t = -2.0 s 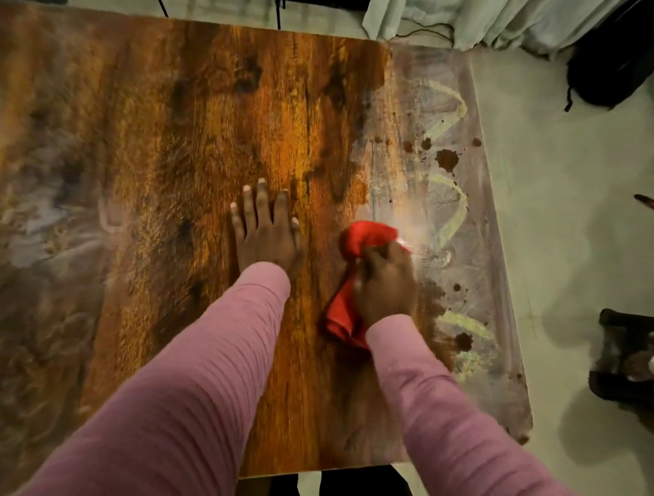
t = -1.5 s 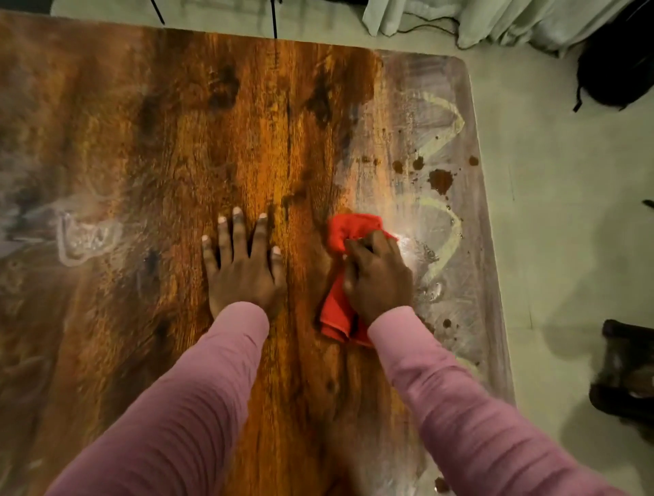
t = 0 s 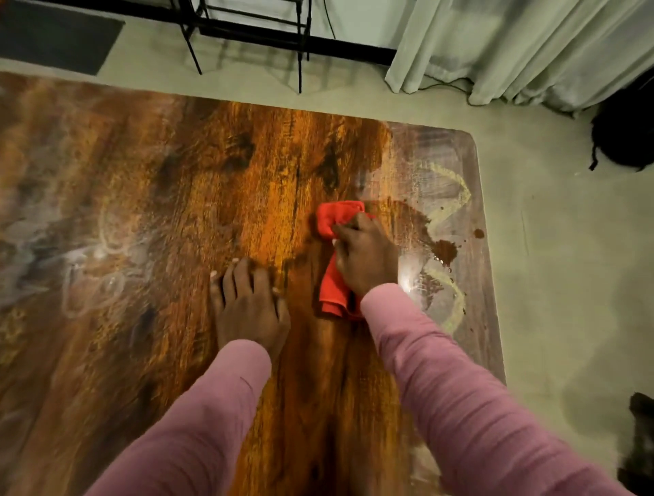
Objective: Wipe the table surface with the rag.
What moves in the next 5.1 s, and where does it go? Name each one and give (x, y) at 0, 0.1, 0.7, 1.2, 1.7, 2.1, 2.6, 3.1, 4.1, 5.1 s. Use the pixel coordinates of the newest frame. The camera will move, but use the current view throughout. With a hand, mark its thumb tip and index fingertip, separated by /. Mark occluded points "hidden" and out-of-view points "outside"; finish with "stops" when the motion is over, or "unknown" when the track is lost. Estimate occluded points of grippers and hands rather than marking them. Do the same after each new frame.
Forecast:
red cloth rag: (337, 258) (376, 243) (408, 194) (405, 158) (409, 155) (412, 160) (454, 166) (461, 182) (449, 235) (451, 288)
left hand: (274, 297)/(262, 280) (301, 255)/(294, 231) (325, 220)/(316, 192) (324, 218)/(316, 188) (324, 216)/(316, 187) (342, 206)/(335, 187) (376, 195)/(368, 168) (377, 196)/(371, 167) (376, 198)/(369, 169) (391, 202)/(371, 172)
right hand: (340, 244)/(337, 235) (384, 229)/(384, 220) (422, 175)/(418, 168) (417, 140)/(417, 138) (423, 137)/(430, 134) (422, 142)/(416, 134) (464, 151)/(462, 142) (477, 167)/(475, 157) (468, 221)/(467, 213) (462, 275)/(460, 259)

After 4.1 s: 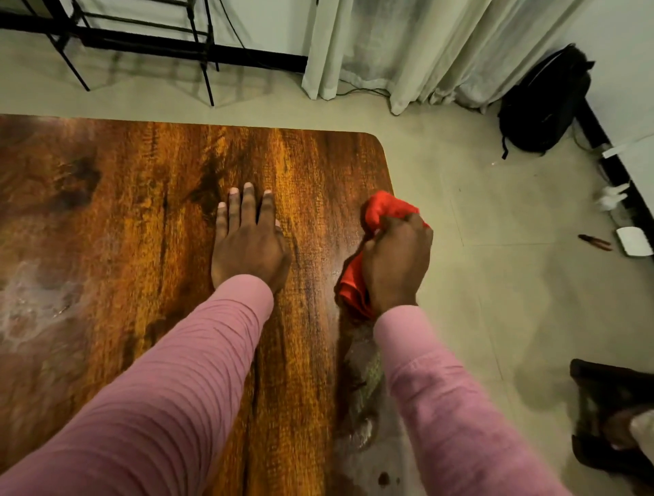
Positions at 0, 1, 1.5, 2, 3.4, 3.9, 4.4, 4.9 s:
red cloth rag: (366, 254) (374, 319) (374, 353) (356, 397) outside outside outside outside
left hand: (273, 222)/(261, 187) (291, 225)/(265, 190) (293, 225)/(266, 191) (308, 314)/(305, 275) (299, 376)/(298, 323) (301, 377)/(302, 323) outside outside
right hand: (383, 236)/(381, 226) (384, 301)/(379, 282) (384, 339)/(379, 316) (365, 383)/(356, 355) (422, 488)/(418, 454) outside outside outside

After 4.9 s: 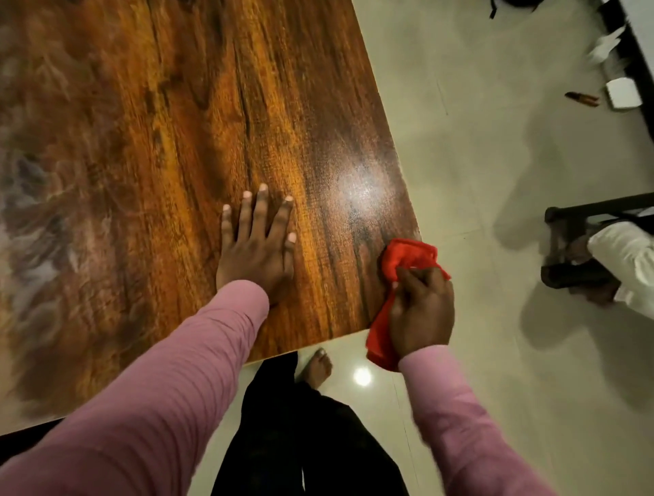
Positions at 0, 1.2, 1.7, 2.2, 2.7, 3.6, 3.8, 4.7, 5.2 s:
red cloth rag: (392, 301) (419, 307) (397, 217) (390, 189) (379, 146) (349, 34) (358, 61) outside (373, 86)
left hand: (287, 235)/(282, 199) (290, 237)/(285, 201) (290, 239)/(284, 206) (323, 173)/(315, 148) (339, 136)/(325, 108) (340, 141)/(327, 121) (339, 142)/(326, 123) (339, 136)/(326, 120) (341, 130)/(325, 110)
right hand: (399, 292)/(396, 273) (419, 306)/(415, 286) (401, 204)/(397, 188) (398, 182)/(393, 162) (383, 130)/(379, 115) (354, 7)/(348, 4) (362, 36)/(357, 27) outside (377, 59)/(369, 49)

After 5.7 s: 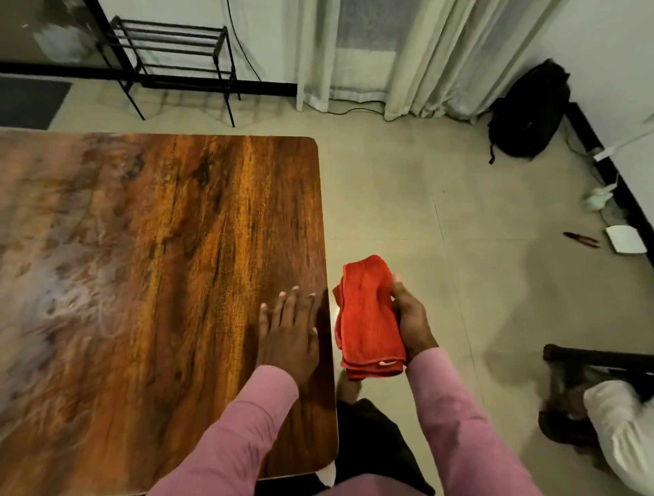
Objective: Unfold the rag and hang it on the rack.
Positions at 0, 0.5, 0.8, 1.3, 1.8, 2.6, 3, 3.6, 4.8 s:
red cloth rag: (368, 317) (437, 290) (456, 253) (421, 156) (381, 80) (322, 7) outside outside (140, 49)
left hand: (312, 321)/(308, 287) (403, 293)/(382, 259) (421, 256)/(403, 229) (384, 160)/(373, 137) (356, 86)/(339, 78) (294, 22)/(289, 28) (206, 14)/(202, 5) outside (129, 52)/(135, 53)
right hand: (385, 280)/(367, 285) (447, 256)/(437, 255) (464, 217)/(450, 225) (430, 120)/(414, 132) (384, 50)/(373, 63) outside outside outside (147, 34)/(145, 39)

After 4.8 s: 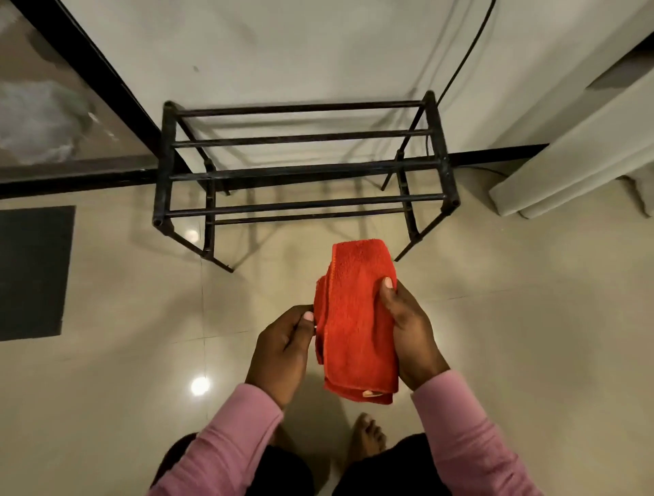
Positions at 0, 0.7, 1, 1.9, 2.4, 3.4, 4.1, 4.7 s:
red cloth rag: (358, 319) (331, 286) (324, 284) (335, 296) (338, 283) (334, 299) (329, 295) (345, 289)
left hand: (309, 313)/(330, 318) (316, 276)/(327, 278) (317, 275)/(323, 268) (323, 266)/(330, 266) (315, 261)/(317, 267) (327, 265)/(323, 262) (315, 260)/(315, 264) (302, 273)/(304, 268)
right hand: (382, 275)/(359, 273) (340, 258)/(347, 248) (328, 266)/(340, 252) (354, 267)/(345, 269) (367, 257)/(360, 265) (326, 282)/(328, 276) (328, 284)/(333, 276) (372, 253)/(369, 254)

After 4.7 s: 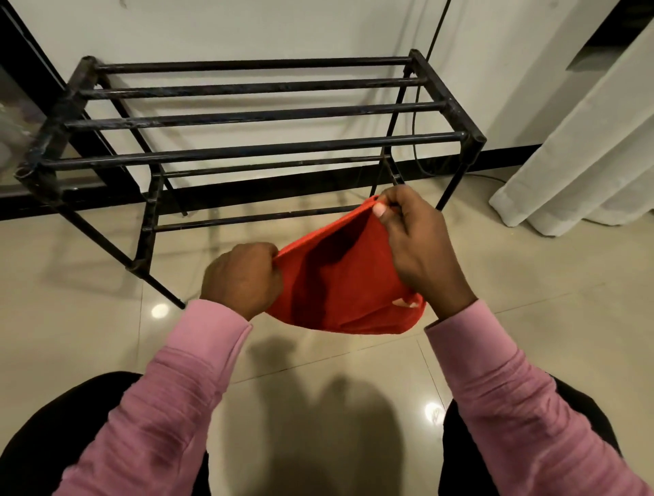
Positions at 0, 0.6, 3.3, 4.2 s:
red cloth rag: (342, 276) (332, 230) hidden (245, 121)
left hand: (275, 262)/(277, 258) (253, 203)/(263, 191) unknown
right hand: (379, 202)/(374, 205) (438, 177)/(432, 176) unknown

